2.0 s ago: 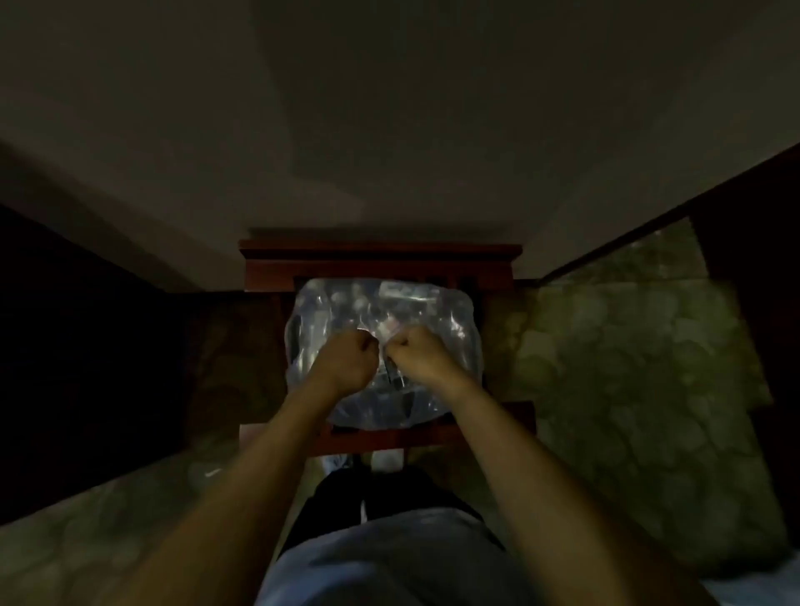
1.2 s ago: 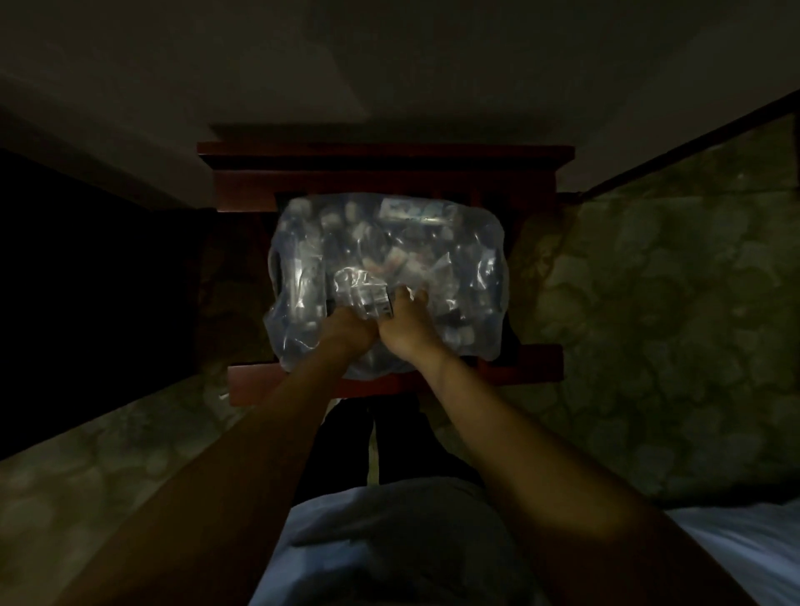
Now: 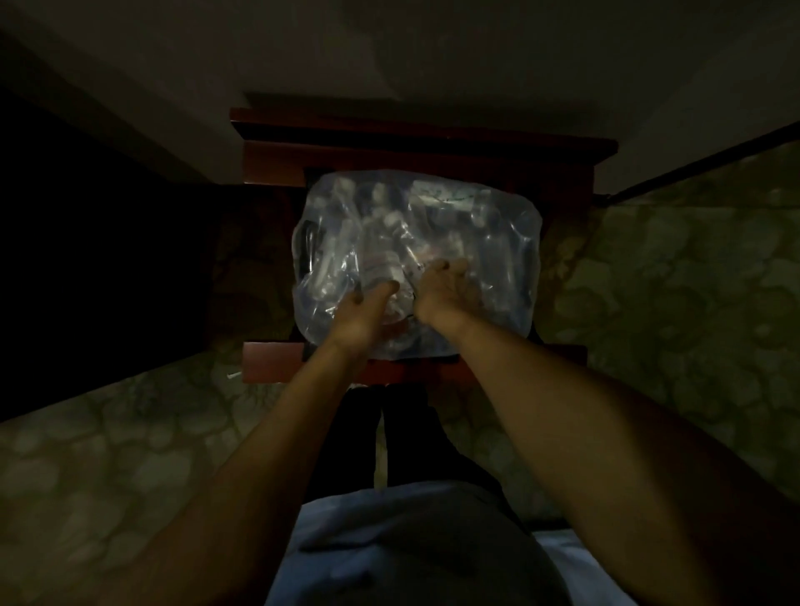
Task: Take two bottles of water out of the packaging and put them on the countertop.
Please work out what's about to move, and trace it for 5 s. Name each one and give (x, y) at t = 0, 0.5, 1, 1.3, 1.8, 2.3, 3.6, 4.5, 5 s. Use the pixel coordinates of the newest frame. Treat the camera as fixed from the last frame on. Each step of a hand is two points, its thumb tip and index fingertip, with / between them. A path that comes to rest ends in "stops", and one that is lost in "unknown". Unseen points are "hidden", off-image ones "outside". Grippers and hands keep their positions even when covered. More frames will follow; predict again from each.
clear water bottle with white cap: (381, 269) (373, 279) (382, 296) (383, 317) (345, 330) hidden hidden hidden hidden
clear water bottle with white cap: (434, 260) (416, 278) (434, 291) (450, 300) (466, 314) hidden hidden hidden hidden
left hand: (394, 284)/(400, 294) (376, 282)/(390, 299) (392, 266)/(398, 286) (398, 272)/(398, 309) (371, 318)/(378, 301) unknown
right hand: (425, 302)/(445, 265) (389, 292)/(400, 300) (398, 262)/(413, 282) (409, 257)/(433, 271) (416, 271)/(422, 312) unknown

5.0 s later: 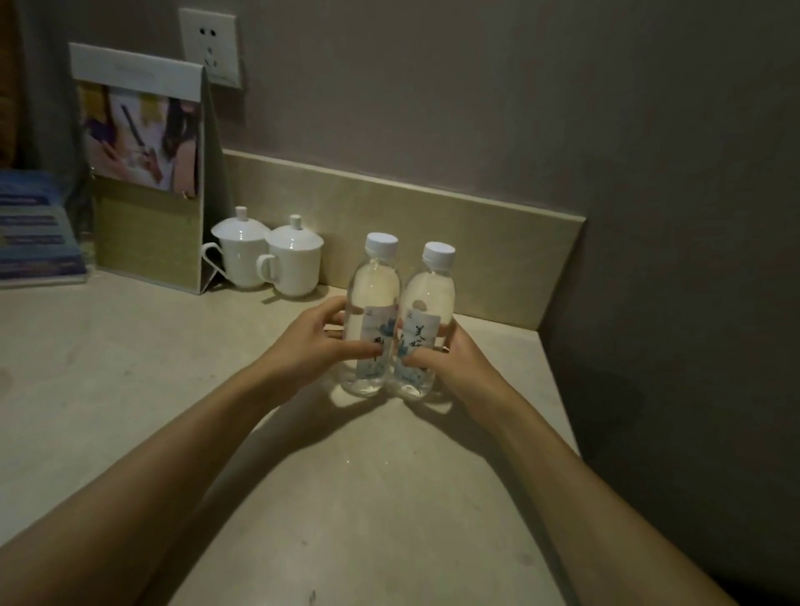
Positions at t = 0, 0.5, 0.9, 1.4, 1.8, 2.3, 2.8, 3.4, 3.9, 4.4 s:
clear water bottle with white cap: (371, 315) (371, 309) (353, 282) (337, 264) (331, 255) (331, 246) (336, 243) stops
clear water bottle with white cap: (424, 322) (422, 318) (403, 294) (389, 277) (381, 269) (379, 260) (381, 256) stops
left hand: (378, 346)/(377, 305) (375, 355)/(349, 320) (357, 325)/(347, 299) (345, 301)/(323, 297) (336, 290)/(319, 297) (335, 283)/(323, 290) (332, 283)/(328, 285) (332, 284)/(329, 287) (334, 285)/(330, 285) (335, 287)/(330, 292)
right hand: (402, 359)/(413, 320) (398, 359)/(421, 336) (384, 331)/(400, 317) (366, 309)/(388, 305) (360, 297)/(384, 295) (358, 287)/(382, 283) (362, 282)/(383, 281) stops

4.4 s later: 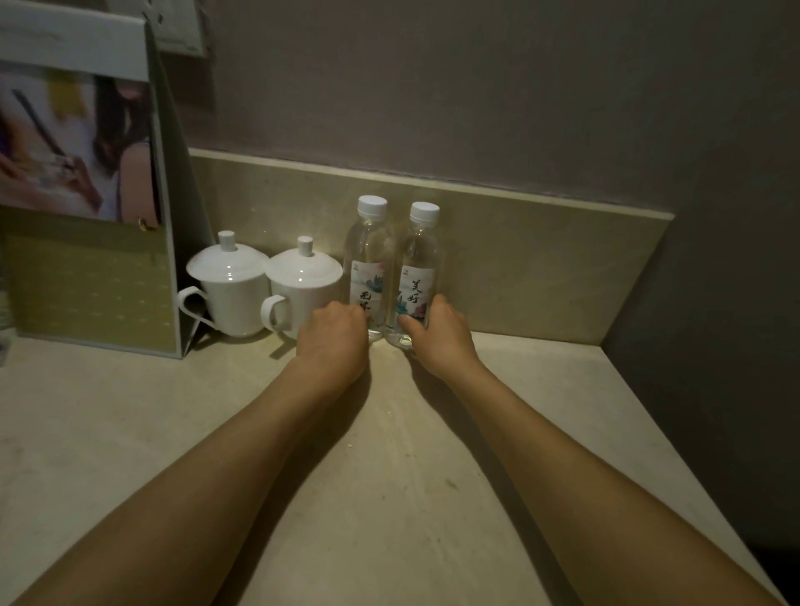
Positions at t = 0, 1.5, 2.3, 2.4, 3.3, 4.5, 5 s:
clear water bottle with white cap: (369, 269) outside stops
left hand: (359, 323)/(353, 328) outside outside outside outside unknown
right hand: (402, 313)/(421, 308) outside outside outside outside outside unknown

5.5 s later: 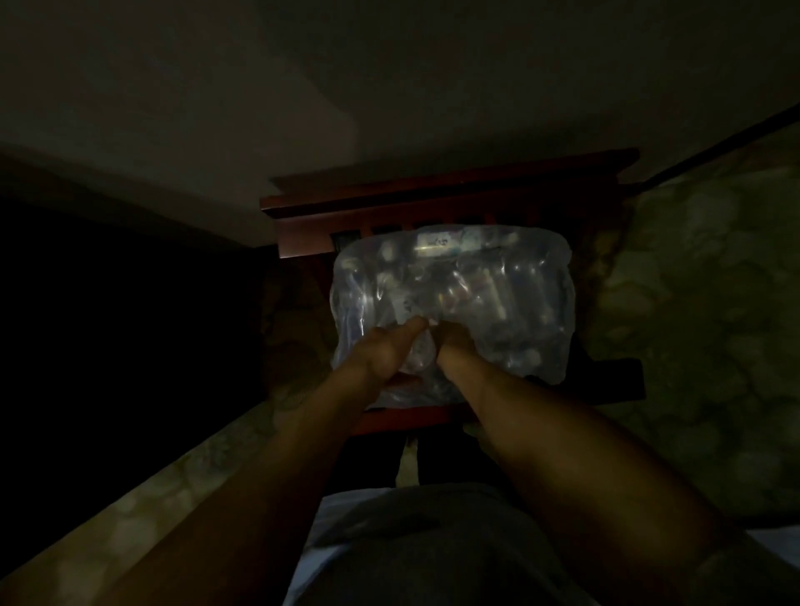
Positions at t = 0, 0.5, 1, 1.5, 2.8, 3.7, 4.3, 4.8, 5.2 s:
clear water bottle with white cap: (410, 325) (402, 356) (407, 379) (308, 351) hidden hidden hidden hidden hidden
clear water bottle with white cap: hidden (452, 350) (474, 376) (443, 340) hidden hidden hidden hidden hidden
left hand: (428, 318)/(422, 336) (423, 332)/(408, 361) (428, 354)/(414, 371) (322, 366)/(347, 344) unknown
right hand: (421, 330)/(427, 339) (426, 353)/(433, 368) (440, 346)/(470, 353) (399, 293)/(443, 324) unknown

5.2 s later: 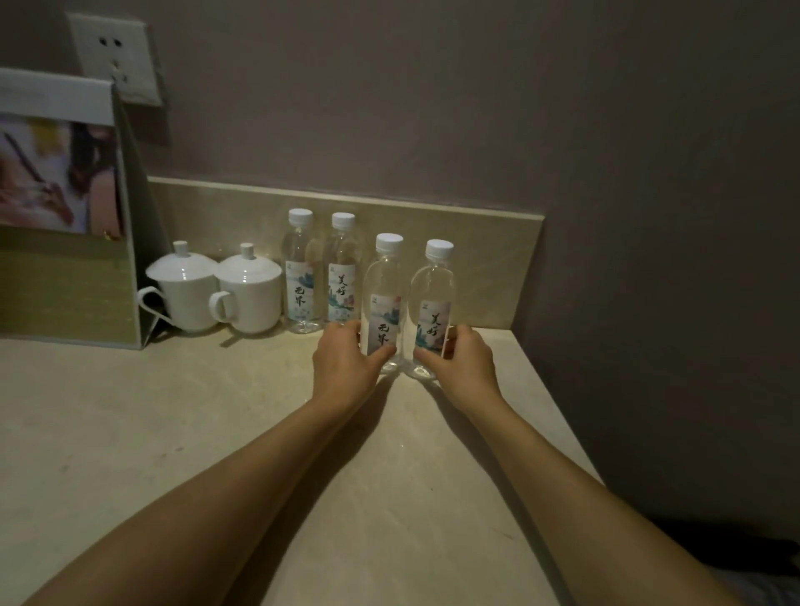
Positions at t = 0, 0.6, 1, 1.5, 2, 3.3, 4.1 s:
clear water bottle with white cap: (384, 305) (385, 295) (384, 291) (381, 281) (382, 277) (380, 276) (426, 292)
clear water bottle with white cap: (431, 310) (429, 298) (426, 293) (419, 281) (421, 279) (417, 280) (464, 295)
left hand: (392, 340)/(372, 325) (391, 329)/(364, 315) (388, 328)/(370, 338) (385, 314)/(365, 324) (377, 319)/(367, 321) (381, 325)/(364, 332) (613, 341)/(582, 354)
right hand: (413, 349)/(437, 335) (413, 334)/(437, 326) (410, 327)/(433, 322) (406, 315)/(429, 311) (407, 312)/(429, 307) (413, 324)/(432, 318) (659, 357)/(653, 352)

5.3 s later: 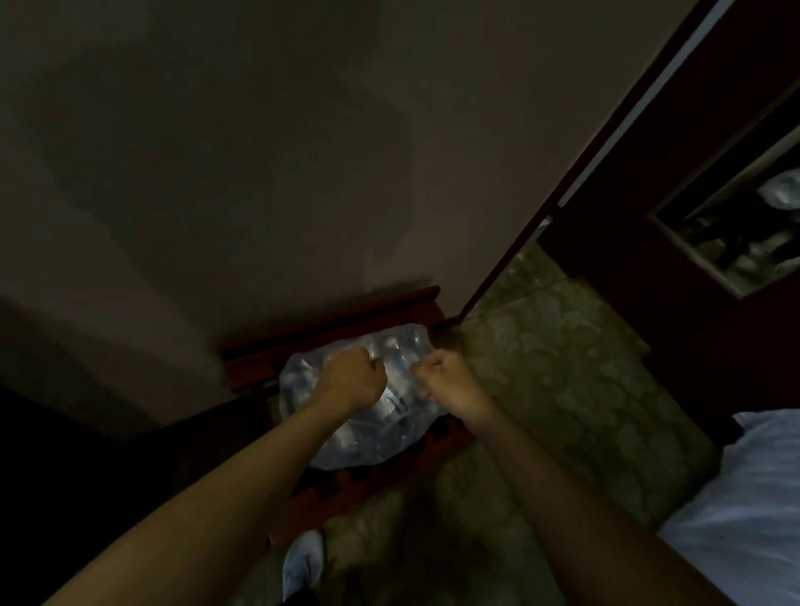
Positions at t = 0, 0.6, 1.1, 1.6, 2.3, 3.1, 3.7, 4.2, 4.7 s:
clear water bottle with white cap: hidden hidden hidden (350, 410) (363, 402) (370, 372) (326, 248) outside hidden
clear water bottle with white cap: hidden hidden hidden hidden (386, 400) (405, 363) (387, 263) outside hidden
left hand: (375, 355)/(367, 382) (374, 390)/(379, 394) (359, 421)/(349, 429) (363, 413)/(359, 429) (367, 380)/(372, 396) (372, 345)/(380, 376) (359, 255)/(334, 273) (218, 107)/(193, 84) unknown
right hand: (411, 367)/(417, 382) (380, 398)/(376, 404) (368, 406)/(382, 401) (374, 417)/(379, 419) (368, 389)/(374, 400) (372, 345)/(401, 366) (362, 246)/(360, 259) (247, 85)/(196, 75) unknown

